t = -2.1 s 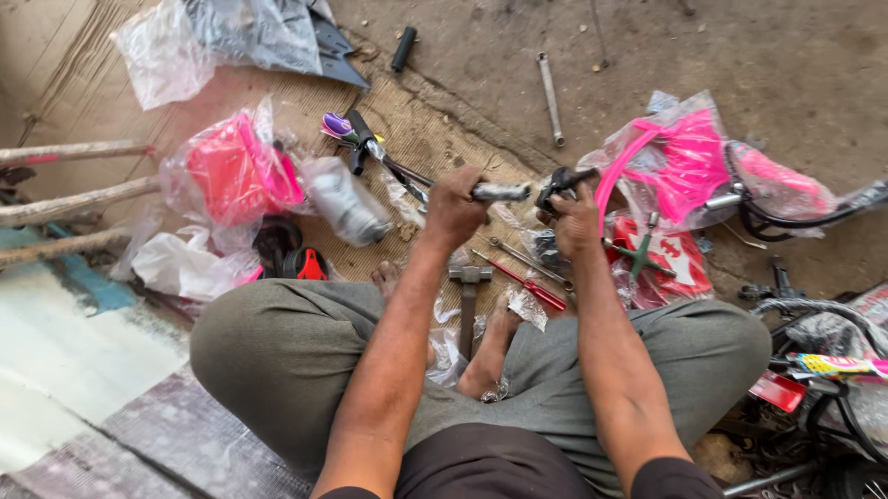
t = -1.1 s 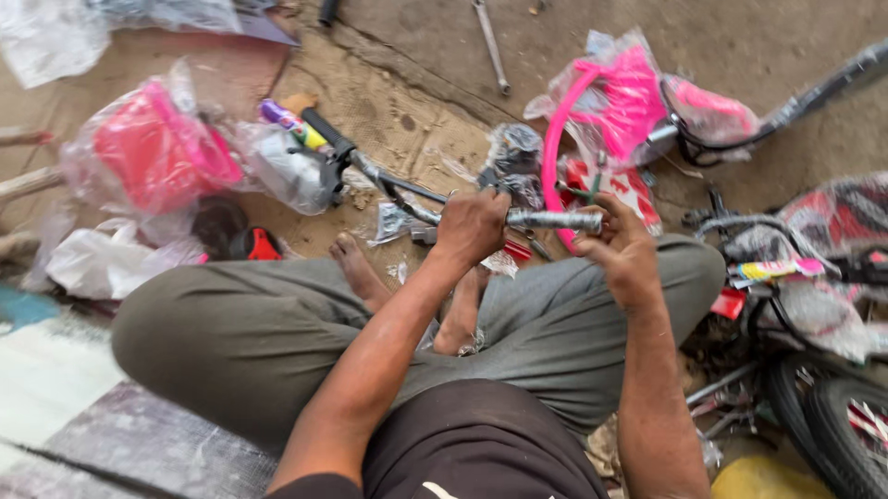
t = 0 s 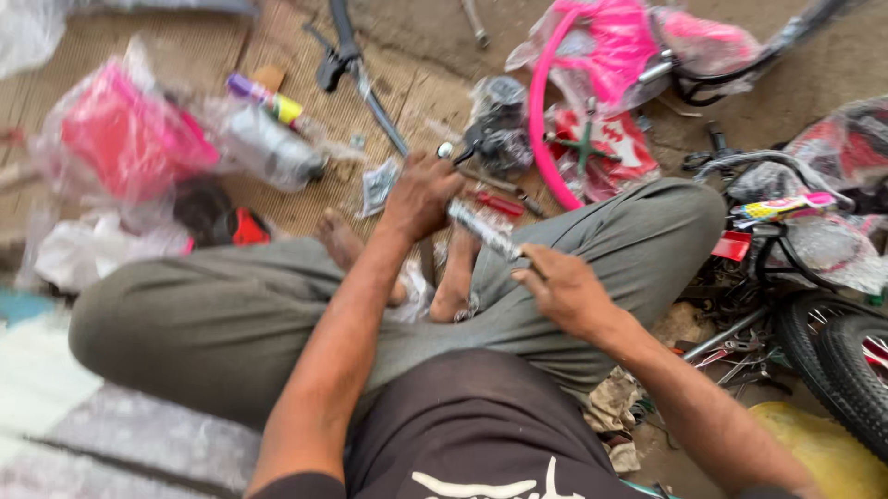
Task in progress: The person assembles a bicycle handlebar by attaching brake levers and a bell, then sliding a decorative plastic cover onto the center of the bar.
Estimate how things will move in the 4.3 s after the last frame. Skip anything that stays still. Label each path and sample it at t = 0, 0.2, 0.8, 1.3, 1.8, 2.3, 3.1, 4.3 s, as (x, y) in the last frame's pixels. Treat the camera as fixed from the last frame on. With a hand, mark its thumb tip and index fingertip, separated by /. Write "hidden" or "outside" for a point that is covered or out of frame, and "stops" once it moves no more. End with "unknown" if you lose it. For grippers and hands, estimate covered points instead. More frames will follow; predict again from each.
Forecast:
black bicycle handlebar: (398, 143) (393, 138) (398, 114) (367, 167) (301, 67) (90, 152) (255, 98) (333, 94)
left hand: (455, 196)/(458, 189) (455, 184)/(458, 173) (471, 131)/(478, 124) (368, 169)/(366, 170) (315, 126)/(306, 105) (213, 159)/(253, 133) (347, 142)/(355, 139) (397, 163)/(392, 178)
right hand: (518, 276)/(521, 242) (529, 260)/(537, 228) (558, 165)/(560, 128) (446, 277)/(444, 239) (433, 282)/(424, 237) (445, 285)/(438, 246) (451, 273)/(458, 235) (463, 308)/(480, 274)

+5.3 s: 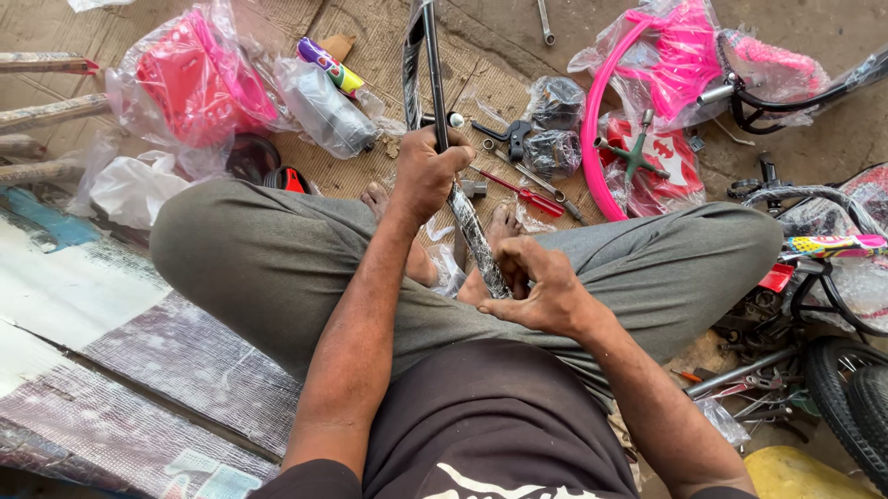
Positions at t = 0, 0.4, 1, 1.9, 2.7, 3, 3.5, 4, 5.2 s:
black bicycle handlebar: (427, 72) (427, 75) (410, 59) outside outside outside (371, 103) (385, 95) (411, 93)
black brake lever: (512, 137) (512, 137) (512, 137) (512, 137) (512, 137) (512, 137) (522, 134) (540, 104) (515, 18)
left hand: (467, 150)/(469, 153) (468, 149)/(476, 143) (453, 141)/(463, 127) (403, 86)/(404, 63) (391, 73)/(393, 42) (387, 73)/(383, 45) (408, 101)/(403, 100) (430, 90)/(431, 89) (452, 92)/(450, 89)
right hand: (485, 307)/(497, 254) (480, 312)/(511, 295) (513, 294)/(514, 271) (501, 197)/(496, 171) (484, 187)/(469, 151) (468, 228)/(460, 206) (530, 147)/(542, 146) (548, 119)/(540, 123) (508, 35)/(494, 59)

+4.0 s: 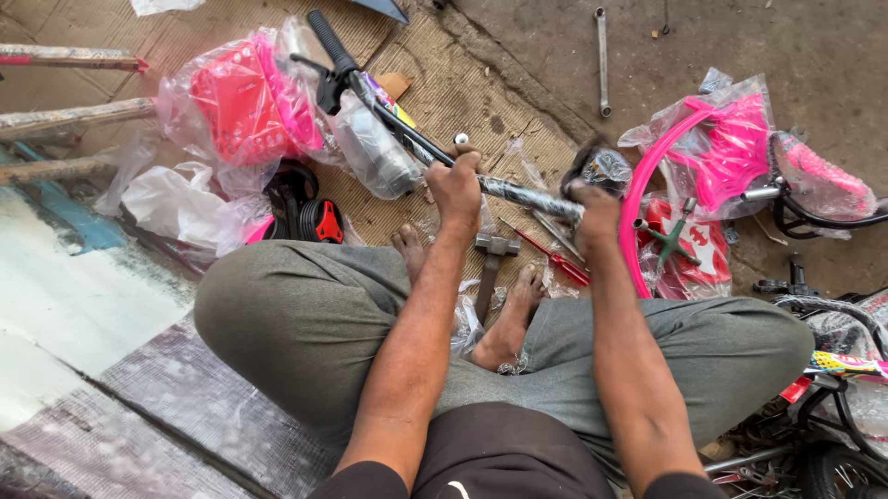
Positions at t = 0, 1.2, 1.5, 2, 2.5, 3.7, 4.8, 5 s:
black bicycle handlebar: (426, 148) (449, 141) (453, 134) (449, 136) (449, 96) (457, 125) (444, 119) (444, 118)
black brake lever: (577, 173) (592, 125) (573, 156) (584, 143) (585, 98) (546, 120) (557, 108) (562, 105)
silver wrench: (559, 237) (559, 237) (559, 237) (559, 237) (559, 237) (559, 237) (766, 250) (872, 256)
left hand: (474, 151)/(474, 150) (491, 148)/(490, 145) (489, 150)/(488, 148) (497, 154)/(488, 151) (478, 90)/(442, 86) (505, 74)/(513, 103) (492, 103)/(496, 97) (490, 105)/(496, 98)
right hand: (581, 186)/(571, 187) (570, 126)/(550, 143) (537, 165)/(538, 157) (551, 148)/(536, 152) (531, 189)/(540, 185) (549, 240)/(560, 219) (632, 192)/(625, 189) (712, 220)/(691, 214)

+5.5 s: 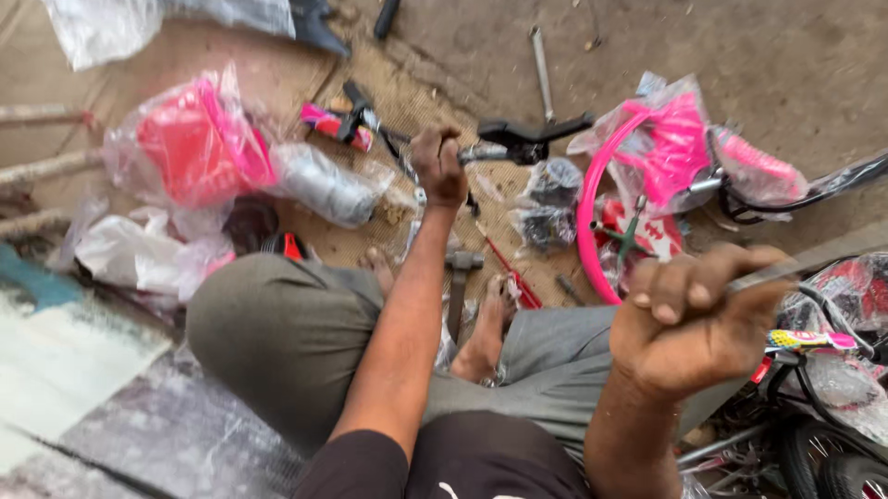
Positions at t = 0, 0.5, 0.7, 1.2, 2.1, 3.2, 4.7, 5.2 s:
black bicycle handlebar: (404, 155) (406, 155) (411, 159) (411, 159) (406, 146) (408, 143) (406, 154) (400, 125)
black brake lever: (518, 140) (510, 144) (502, 144) (498, 136) (489, 134) (489, 131) (478, 154) (470, 165)
silver wrench: (805, 259) (726, 274) hidden hidden (498, 232) stops
left hand: (450, 144)/(455, 137) (454, 149)/(460, 143) (457, 148)/(461, 137) (462, 138)/(463, 135) (468, 137)/(477, 131) (464, 137)/(476, 129) (458, 148)/(469, 145) (457, 141)/(465, 142)
right hand: (756, 283)/(720, 263) (616, 235)/(594, 249) (559, 199)/(537, 211) (595, 225)/(567, 227) (535, 226)/(537, 229) (558, 197)/(566, 180) (524, 177)/(523, 166) (457, 76)/(451, 58)

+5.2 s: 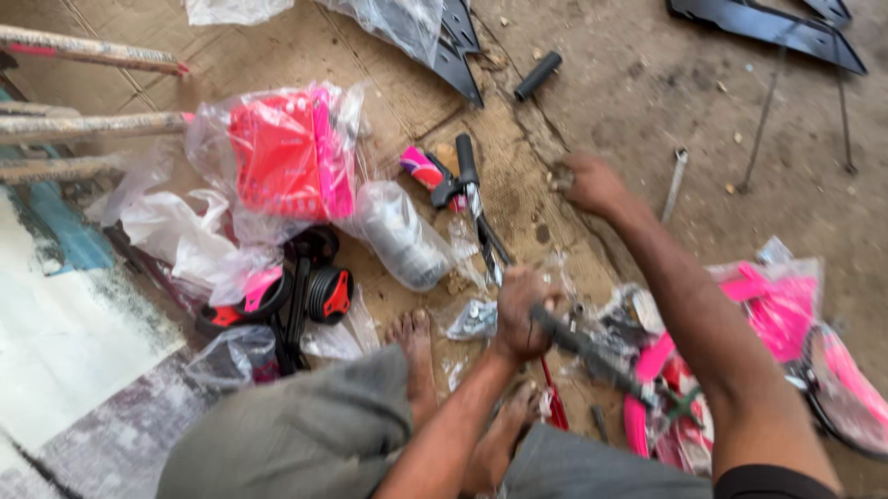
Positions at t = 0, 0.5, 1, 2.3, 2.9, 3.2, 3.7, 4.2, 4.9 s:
black bicycle handlebar: (493, 252) (485, 237) (498, 277) (496, 283) (554, 330) (564, 357) (636, 393) (675, 495) (619, 478)
black brake lever: (558, 330) (542, 314) (570, 323) (577, 325) (476, 265) (480, 335) (546, 295) (559, 398) (488, 448)
black rubber handle grip: (537, 75) (556, 106) (700, 433) (646, 392) (411, 332) (424, 454) (480, 376) outside outside
left hand: (553, 301)/(558, 297) (538, 286)/(545, 287) (555, 304)/(558, 297) (560, 306)/(566, 301) (496, 283)/(491, 267) (511, 359)/(508, 355) (447, 486)/(468, 439) (440, 480)/(462, 441) outside/(453, 463)
right hand: (556, 184)/(555, 163) (550, 136)/(549, 121) (694, 412)/(672, 372) (603, 366)/(612, 336) (547, 382)/(571, 368) (583, 376)/(573, 360) (604, 398)/(594, 394) (622, 434)/(619, 432) (596, 434)/(592, 432)

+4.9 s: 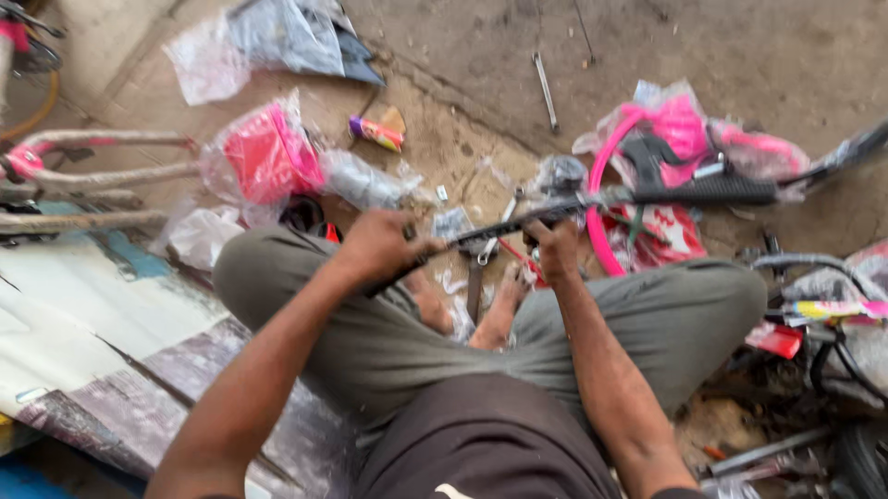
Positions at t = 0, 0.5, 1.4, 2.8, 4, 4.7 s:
black bicycle handlebar: (534, 215) (522, 216) (521, 202) (469, 168) (474, 172) (489, 176)
black brake lever: (425, 216) (406, 253) (411, 198) (412, 163) (441, 146) (459, 143)
black rubber handle grip: (393, 276) (400, 274) (398, 235) (373, 183) (404, 171) (426, 167)
red-handled screwdriver: (527, 262) (527, 262) (527, 262) (510, 250) (503, 205) (505, 185)
left hand: (442, 243)/(406, 233) (431, 241)/(421, 241) (397, 256)/(376, 234) (410, 163)/(381, 184) (434, 171)/(417, 151) (461, 177)/(451, 149)
right hand: (527, 216)/(527, 220) (524, 215)/(523, 222) (533, 201)/(532, 201) (521, 268)/(528, 265) (514, 233)/(516, 198) (520, 209)/(515, 190)

